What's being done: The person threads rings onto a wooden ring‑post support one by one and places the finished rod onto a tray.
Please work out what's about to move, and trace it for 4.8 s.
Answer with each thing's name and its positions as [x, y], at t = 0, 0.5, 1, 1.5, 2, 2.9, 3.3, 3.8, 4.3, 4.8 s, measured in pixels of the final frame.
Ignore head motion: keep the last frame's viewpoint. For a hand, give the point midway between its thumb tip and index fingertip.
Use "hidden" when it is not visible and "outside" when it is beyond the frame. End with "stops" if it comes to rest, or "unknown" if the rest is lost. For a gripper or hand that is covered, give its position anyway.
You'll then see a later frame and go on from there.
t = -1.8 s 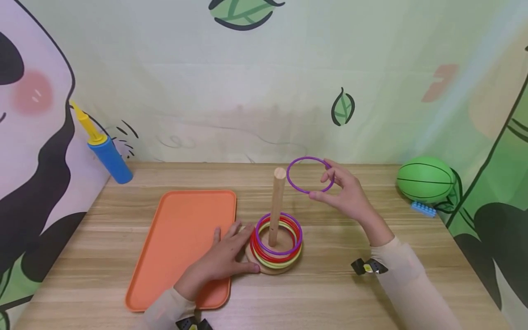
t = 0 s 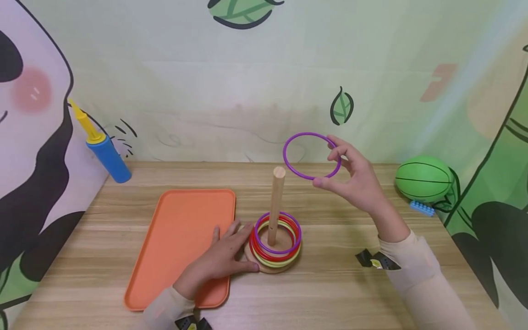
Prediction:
purple plastic ring: [312, 156] [314, 152] [306, 153] [293, 163] [285, 183] [281, 202] [279, 210] [277, 217] [278, 225] [279, 230]
right hand: [316, 172] [318, 168] [311, 170] [300, 178] [292, 194] [285, 200] [283, 206] [281, 212] [281, 220] [281, 225]

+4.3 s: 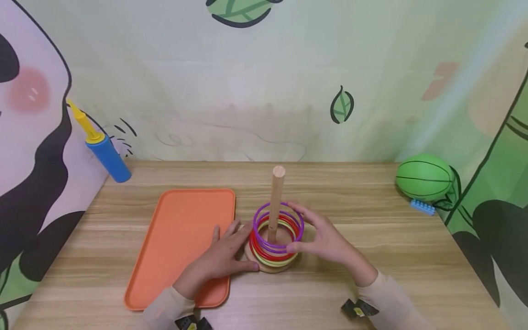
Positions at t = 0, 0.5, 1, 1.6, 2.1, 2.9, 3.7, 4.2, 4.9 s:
left hand: [255, 236] [255, 237] [255, 237] [255, 237] [254, 237] [230, 223] [191, 207] [163, 213] [158, 225]
right hand: [281, 219] [281, 225] [281, 225] [281, 228] [285, 222] [310, 208] [308, 199] [301, 195] [292, 191]

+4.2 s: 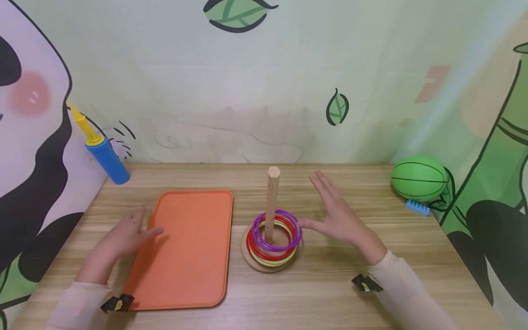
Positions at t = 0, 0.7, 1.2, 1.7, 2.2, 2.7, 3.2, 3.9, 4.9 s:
purple plastic ring: [277, 231] [277, 231] [277, 231] [277, 231] [276, 231] [282, 224] [291, 217] stops
wooden post with stacked rings: [270, 229] [270, 229] [270, 229] [270, 229] [269, 229] [277, 220] [286, 212] stops
orange plastic tray: [182, 247] [182, 247] [183, 246] [183, 246] [183, 247] [189, 245] [205, 246] [245, 241] [280, 240]
left hand: [161, 214] [156, 226] [155, 225] [154, 224] [155, 222] [161, 225] [177, 222] [211, 220] [240, 218]
right hand: [297, 195] [288, 191] [275, 192] [263, 211] [263, 210] [271, 202] [279, 194] [279, 190] [277, 195]

